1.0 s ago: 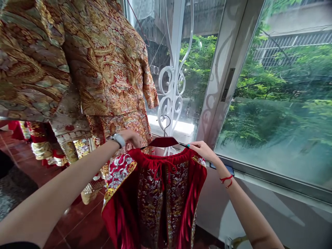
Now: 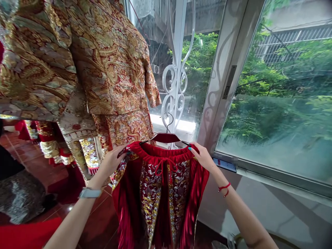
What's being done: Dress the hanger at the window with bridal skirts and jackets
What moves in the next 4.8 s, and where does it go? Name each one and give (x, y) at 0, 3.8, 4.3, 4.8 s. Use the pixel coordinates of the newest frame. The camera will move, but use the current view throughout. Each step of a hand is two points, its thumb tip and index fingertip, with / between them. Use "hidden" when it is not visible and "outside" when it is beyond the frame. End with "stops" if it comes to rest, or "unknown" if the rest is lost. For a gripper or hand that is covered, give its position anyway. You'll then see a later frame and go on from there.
red embroidered pleated skirt: (161, 194) (164, 175) (163, 186) (167, 193)
red jacket with gold and silver embroidery: hidden (126, 220) (102, 209) (73, 197)
right hand: (190, 148)/(188, 146) (170, 210)/(166, 201) (195, 152)/(192, 140) (201, 152)/(193, 146)

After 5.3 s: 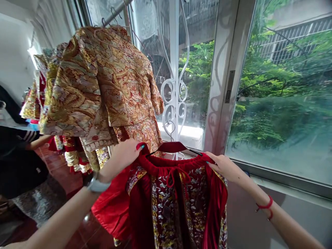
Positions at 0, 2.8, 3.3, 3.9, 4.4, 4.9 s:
red embroidered pleated skirt: (177, 206) (177, 184) (177, 184) (177, 184) (182, 182) (184, 188)
red jacket with gold and silver embroidery: (117, 197) hidden (152, 186) (151, 184) (151, 176) (156, 185)
dark red hanger with metal hook: (172, 147) (165, 142) (165, 142) (165, 142) (170, 141) (171, 142)

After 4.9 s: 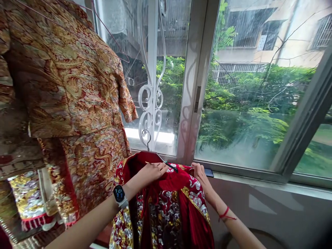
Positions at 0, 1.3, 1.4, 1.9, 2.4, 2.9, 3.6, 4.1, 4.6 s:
red embroidered pleated skirt: (169, 211) (165, 220) (165, 219) (166, 211) (166, 214) (171, 213) (169, 207) (164, 205) (136, 208)
red jacket with gold and silver embroidery: (127, 214) (128, 204) (128, 203) (129, 203) (128, 208) (128, 204) (127, 200) (122, 199) (128, 200)
left hand: (158, 171)/(165, 170) (184, 168)/(182, 163) (184, 167)/(183, 164) (185, 166)/(188, 167) (189, 167)/(192, 169) (186, 161)/(182, 165) (179, 164)/(174, 162) (172, 161)/(169, 161) (179, 164)/(186, 153)
right hand: (191, 177)/(190, 169) (183, 160)/(189, 157) (183, 161)/(189, 158) (197, 174)/(190, 166) (189, 172)/(186, 165) (202, 159)/(195, 158) (197, 178)/(197, 168) (207, 172)/(204, 164) (193, 185)/(198, 177)

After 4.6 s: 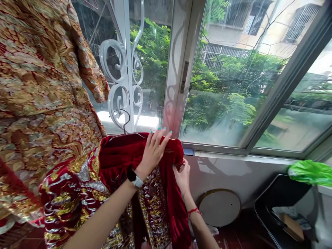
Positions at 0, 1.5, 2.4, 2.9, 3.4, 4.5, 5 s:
red jacket with gold and silver embroidery: (104, 190) (112, 197) (105, 202) (101, 205) (107, 212) (106, 216) (113, 206)
left hand: (162, 148)/(170, 136) (161, 143)/(170, 143) (149, 147)/(160, 147) (149, 161)/(153, 155) unknown
right hand: (176, 166)/(181, 158) (165, 209)/(166, 197) (145, 190)/(144, 170) (171, 151)/(165, 144) (156, 153)/(153, 143) (157, 160)/(156, 156) (155, 164)/(154, 155)

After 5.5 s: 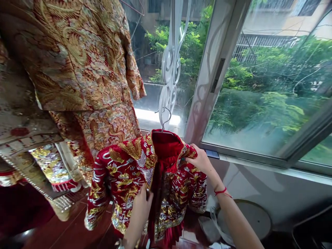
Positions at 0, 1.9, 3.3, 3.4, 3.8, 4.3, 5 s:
red jacket with gold and silver embroidery: (148, 183) (141, 192) (150, 177) (150, 179) (148, 181) (145, 181) (150, 183)
right hand: (186, 158)/(187, 152) (181, 167)/(182, 172) unknown

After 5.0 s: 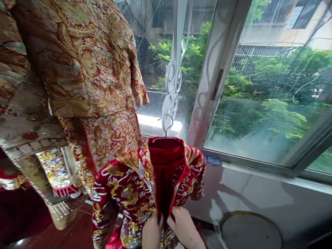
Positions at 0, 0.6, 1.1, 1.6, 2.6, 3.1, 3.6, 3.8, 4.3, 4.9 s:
red jacket with gold and silver embroidery: (150, 190) hidden hidden (156, 201) (159, 199) (159, 199) (159, 199) stops

